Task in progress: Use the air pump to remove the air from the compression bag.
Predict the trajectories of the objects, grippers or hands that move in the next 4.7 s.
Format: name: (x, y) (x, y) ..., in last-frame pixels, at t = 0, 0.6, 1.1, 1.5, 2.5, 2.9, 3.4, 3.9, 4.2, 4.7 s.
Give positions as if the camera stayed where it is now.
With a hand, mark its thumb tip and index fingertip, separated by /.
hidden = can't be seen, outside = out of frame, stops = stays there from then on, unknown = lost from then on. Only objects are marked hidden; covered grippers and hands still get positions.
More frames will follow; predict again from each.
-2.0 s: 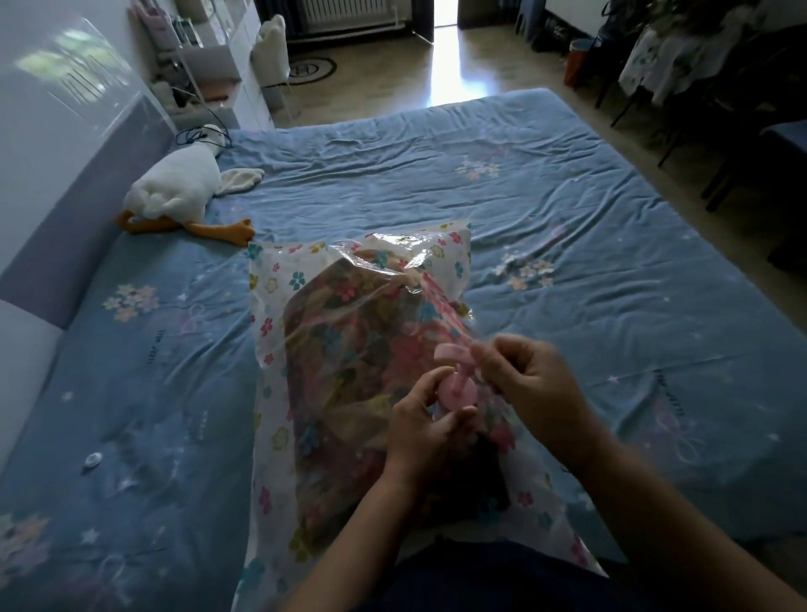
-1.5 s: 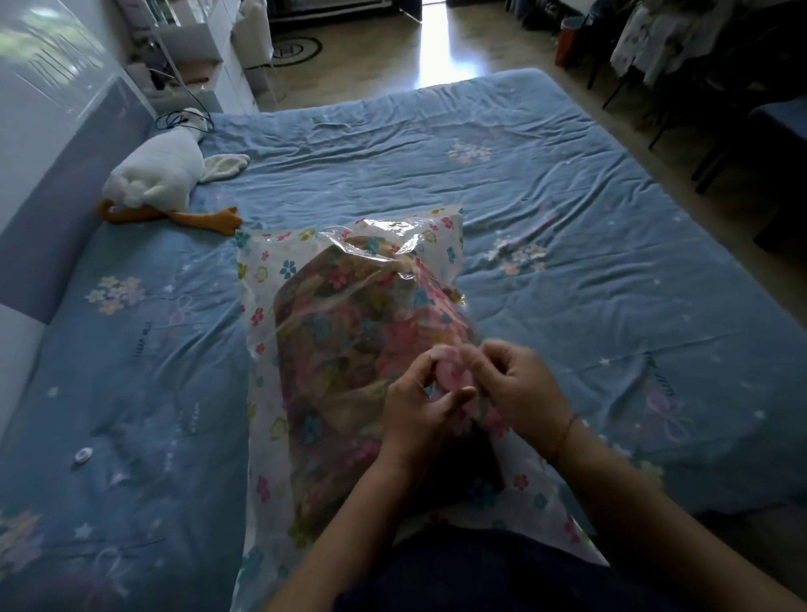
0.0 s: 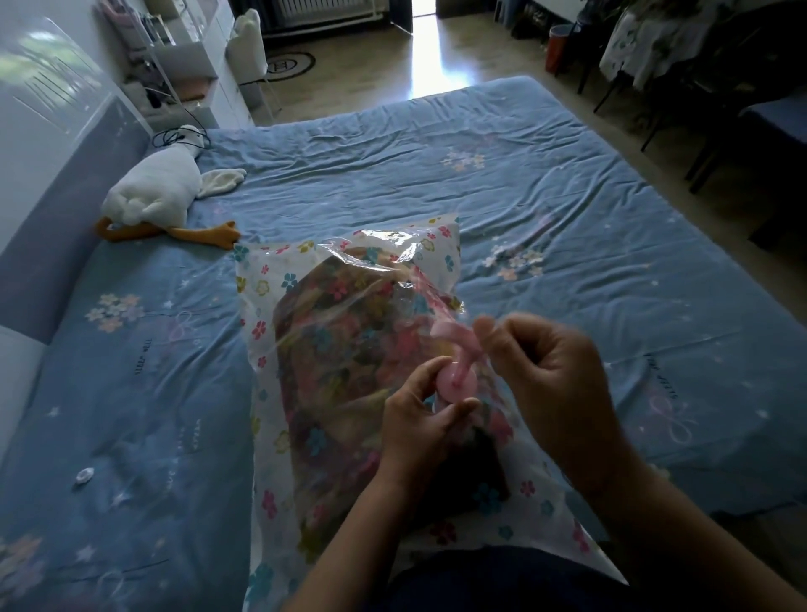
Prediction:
pink hand air pump: (459, 370) (456, 379) (454, 395) (451, 401) (469, 385) (458, 401) (472, 399) (471, 401) (473, 388) (462, 388)
left hand: (473, 397)/(449, 359) (475, 404)/(452, 368) (476, 411)/(455, 373) (473, 416)/(455, 379) (492, 407)/(472, 368) (484, 418)/(461, 375) (493, 422)/(473, 376) (494, 417)/(477, 370) (490, 407)/(473, 373) (488, 408)/(470, 368)
right hand: (473, 320)/(510, 380) (471, 343)/(484, 387) (459, 377)/(480, 412) (456, 374)/(479, 415) (498, 342)/(510, 395) (472, 373)/(497, 419) (482, 369)/(517, 408) (470, 367)/(503, 407) (496, 344)/(532, 402) (475, 359)/(501, 407)

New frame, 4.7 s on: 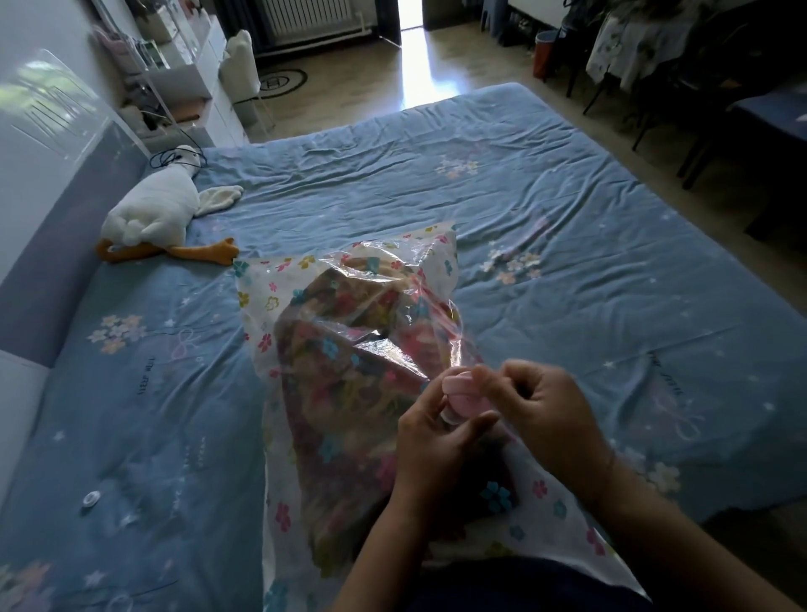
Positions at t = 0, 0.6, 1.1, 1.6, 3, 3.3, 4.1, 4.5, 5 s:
pink hand air pump: (464, 395) (471, 382) (476, 380) (476, 387) (465, 392) stops
right hand: (475, 366)/(503, 413) (492, 348)/(518, 401) (511, 328)/(530, 386) (518, 332)/(532, 385) (476, 361)/(507, 398) (493, 359)/(515, 399) (482, 352)/(507, 404) (486, 353)/(494, 404) (497, 351)/(521, 401)

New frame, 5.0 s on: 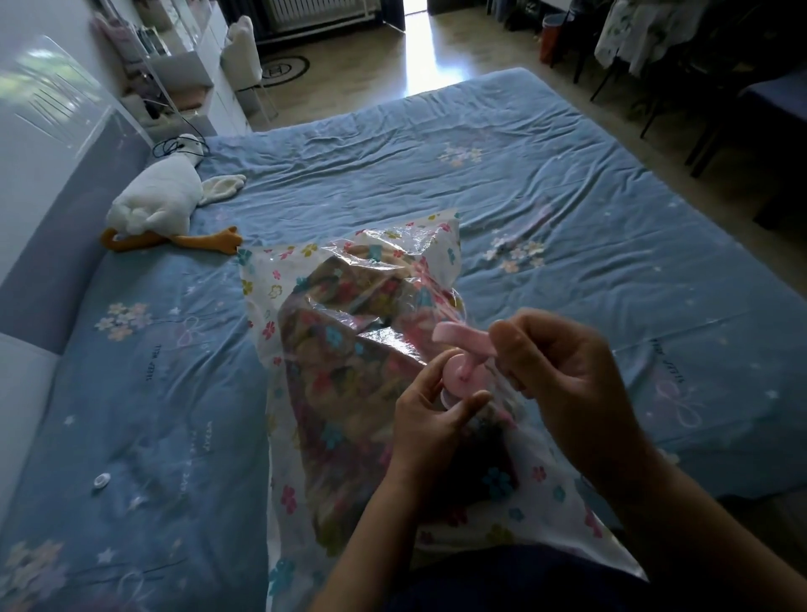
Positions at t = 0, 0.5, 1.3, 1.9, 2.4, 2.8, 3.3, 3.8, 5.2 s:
pink hand air pump: (467, 367) (470, 374) (466, 380) (465, 388) (462, 392) (458, 382) (458, 386) (462, 374) (466, 362)
right hand: (494, 327)/(517, 377) (501, 329)/(522, 377) (479, 339)/(516, 389) (476, 347)/(497, 390) (467, 357)/(478, 395) (464, 346)/(486, 387) (464, 360)/(484, 394) (467, 346)/(484, 386) (487, 311)/(499, 366)

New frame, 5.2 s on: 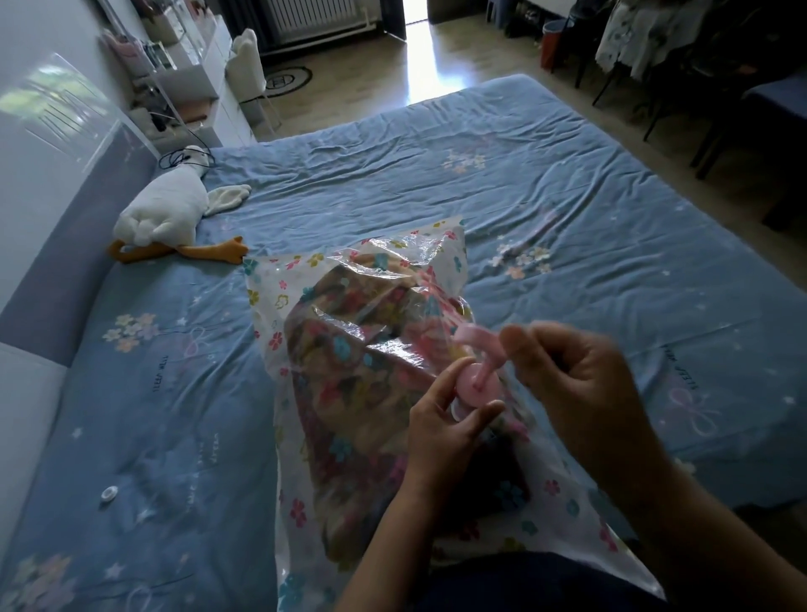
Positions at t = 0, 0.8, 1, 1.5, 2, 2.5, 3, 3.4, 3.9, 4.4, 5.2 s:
pink hand air pump: (479, 376) (476, 383) (480, 381) (478, 394) (475, 403) (481, 402) (480, 394) (479, 401) (480, 390) (484, 383) (480, 399)
left hand: (500, 402)/(468, 361) (496, 402)/(471, 364) (502, 401)/(467, 362) (499, 415)/(481, 376) (498, 418)/(477, 379) (500, 412)/(477, 374) (496, 411)/(475, 373) (498, 413)/(475, 375) (497, 411)/(476, 374) (498, 407)/(472, 369) (497, 411)/(470, 375)
right hand: (503, 328)/(516, 384) (485, 363)/(487, 409) (505, 331)/(511, 376) (489, 351)/(494, 399) (485, 380)/(509, 412) (488, 380)/(512, 412) (494, 371)/(510, 398) (487, 385)/(504, 407) (506, 366)/(519, 392) (536, 327)/(538, 366) (500, 369)/(508, 399)

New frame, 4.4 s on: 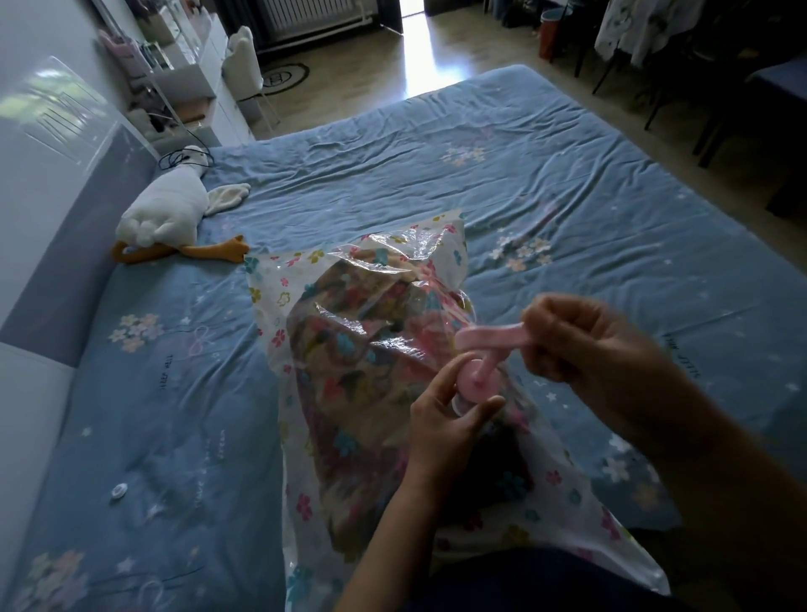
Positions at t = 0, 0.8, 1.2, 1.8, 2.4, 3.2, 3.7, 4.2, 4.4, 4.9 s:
pink hand air pump: (482, 372) (479, 389) (477, 395) (480, 380) (475, 389) (482, 383) (480, 389) (475, 400) (483, 384) (482, 383)
left hand: (498, 397)/(471, 360) (496, 401)/(470, 366) (495, 405)/(474, 370) (495, 404)/(472, 367) (495, 407)/(473, 371) (496, 406)/(469, 367) (496, 408)/(475, 373) (493, 412)/(472, 377) (498, 405)/(474, 367) (499, 405)/(475, 364)
right hand: (530, 314)/(533, 353) (496, 358)/(505, 388) (475, 361)/(489, 404) (509, 330)/(538, 385) (484, 352)/(505, 384) (510, 324)/(540, 366) (489, 349)/(515, 384) (475, 366)/(507, 399) (505, 330)/(537, 372) (518, 320)/(548, 363)

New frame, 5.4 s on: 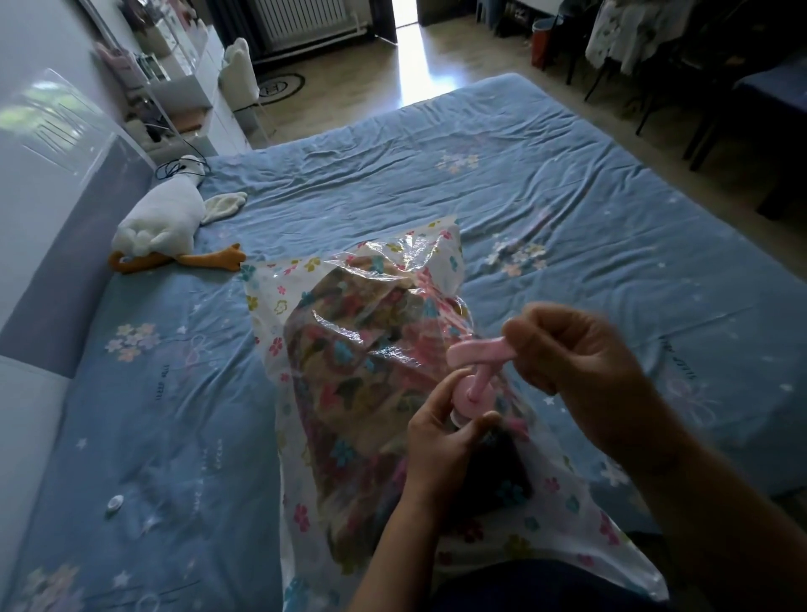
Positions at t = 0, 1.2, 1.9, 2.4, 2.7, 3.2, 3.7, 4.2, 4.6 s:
pink hand air pump: (477, 386) (473, 392) (469, 405) (470, 403) (469, 396) (465, 405) (470, 405) (476, 390) (470, 401)
right hand: (498, 334)/(527, 374) (485, 358)/(520, 395) (471, 376)/(496, 409) (474, 381)/(490, 411) (475, 365)/(494, 403) (468, 383)/(487, 411) (464, 374)/(490, 407) (483, 331)/(508, 378) (468, 366)/(497, 401)

